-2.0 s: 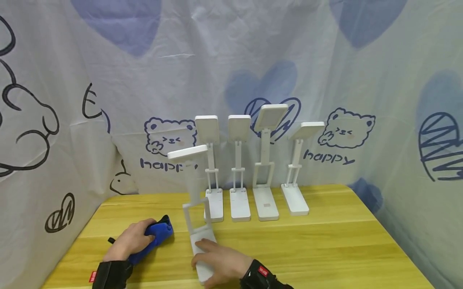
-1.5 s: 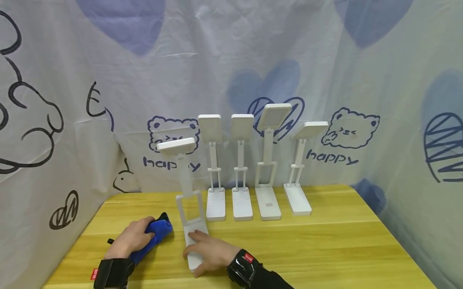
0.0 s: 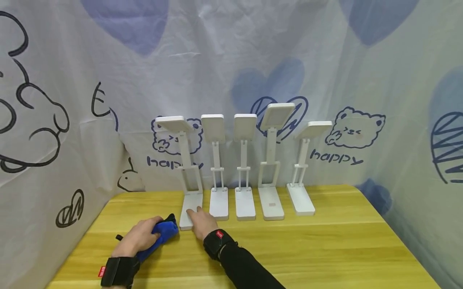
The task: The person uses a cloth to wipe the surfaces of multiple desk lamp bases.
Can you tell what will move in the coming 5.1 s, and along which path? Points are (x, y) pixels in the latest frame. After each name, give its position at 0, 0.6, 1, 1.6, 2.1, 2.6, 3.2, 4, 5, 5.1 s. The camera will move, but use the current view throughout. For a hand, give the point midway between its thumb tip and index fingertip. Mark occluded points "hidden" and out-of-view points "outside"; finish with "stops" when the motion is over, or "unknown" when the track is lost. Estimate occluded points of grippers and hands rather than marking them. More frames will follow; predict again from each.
blue and black cloth: (162, 235) (170, 240) (180, 242) (187, 243) (187, 243) (187, 243) (187, 243) (187, 243) (202, 241) (205, 239)
white desk lamp with thin rods: (217, 165) (217, 165) (217, 165) (217, 165) (217, 166) (216, 168) (219, 180) (227, 194) (234, 199) (234, 199)
left hand: (164, 224) (171, 231) (182, 232) (187, 234) (186, 235) (186, 234) (186, 233) (186, 233) (203, 231) (206, 230)
right hand: (191, 215) (193, 212) (200, 202) (212, 177) (212, 173) (212, 175) (217, 185) (229, 193) (233, 201) (234, 201)

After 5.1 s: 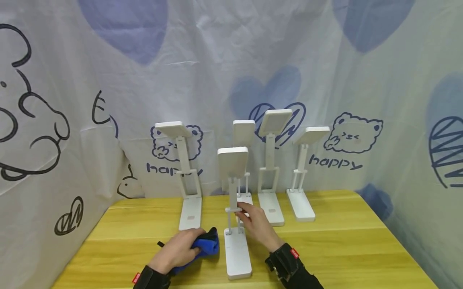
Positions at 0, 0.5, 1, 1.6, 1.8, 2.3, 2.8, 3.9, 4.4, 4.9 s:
blue and black cloth: (204, 246) (219, 245) (224, 244) (229, 246) (233, 246) (237, 252) (230, 272) (230, 245) (237, 256) (227, 268)
left hand: (205, 236) (217, 234) (220, 232) (226, 237) (230, 238) (237, 244) (229, 259) (228, 234) (237, 247) (226, 255)

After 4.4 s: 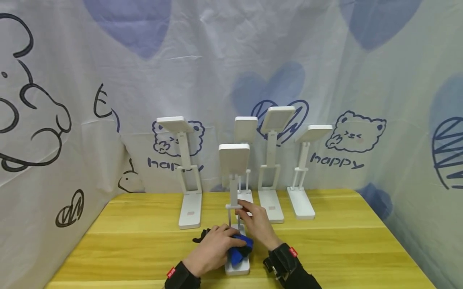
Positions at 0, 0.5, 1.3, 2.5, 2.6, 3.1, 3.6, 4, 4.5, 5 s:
blue and black cloth: (237, 252) (226, 264) (221, 240) (238, 259) (236, 263) (223, 261) (222, 240) (228, 241) (237, 248) (235, 263)
left hand: (237, 244) (226, 251) (221, 230) (238, 249) (236, 251) (223, 249) (223, 229) (227, 230) (237, 238) (235, 251)

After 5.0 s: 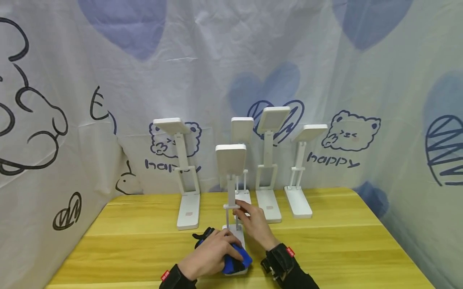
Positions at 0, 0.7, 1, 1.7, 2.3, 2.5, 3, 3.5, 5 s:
blue and black cloth: (233, 262) (216, 254) (218, 243) (231, 244) (237, 260) (235, 265) (227, 269) (215, 263) (190, 250)
left hand: (233, 251) (216, 243) (217, 232) (232, 234) (238, 250) (235, 255) (227, 257) (214, 250) (188, 241)
right hand: (232, 202) (232, 203) (232, 202) (232, 202) (232, 203) (232, 202) (232, 203) (232, 203) (214, 255)

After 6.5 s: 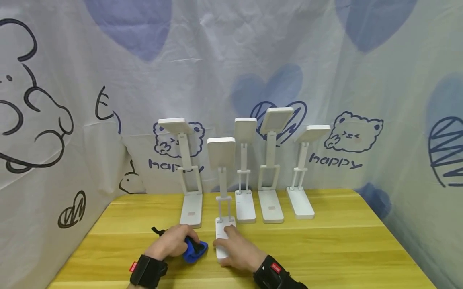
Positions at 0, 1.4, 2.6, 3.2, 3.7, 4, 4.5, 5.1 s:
blue and black cloth: (193, 250) (193, 250) (206, 254) stops
white desk lamp with thin rods: (224, 193) (218, 174) (218, 170) stops
white desk lamp with thin rods: (244, 168) (244, 168) (244, 168) (244, 168) (244, 168) (244, 169) (245, 175) (247, 184)
left hand: (193, 240) (193, 241) (207, 244) stops
right hand: (215, 250) (214, 220) (213, 210) (235, 179) (237, 177) (237, 176) (240, 181) (245, 187)

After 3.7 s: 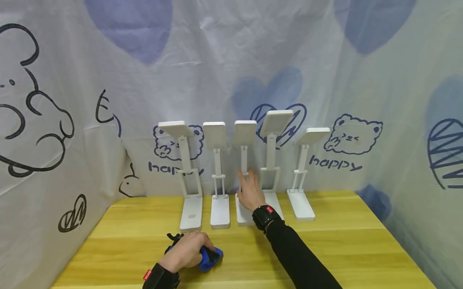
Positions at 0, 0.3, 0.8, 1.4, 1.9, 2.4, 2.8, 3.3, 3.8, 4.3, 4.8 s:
blue and black cloth: (208, 258) (208, 258) (208, 257) (208, 257) (208, 256) (218, 251) (233, 240) (240, 238) (248, 239) (253, 242) (252, 253)
white desk lamp with thin rods: (244, 170) (244, 172) (245, 177) (247, 186) (247, 193) (248, 197) stops
left hand: (208, 247) (208, 247) (208, 248) (207, 247) (208, 246) (216, 241) (229, 228) (237, 229) (247, 229) (253, 232) (252, 244)
right hand: (237, 179) (237, 178) (240, 183) (245, 189) (248, 192) (248, 198) stops

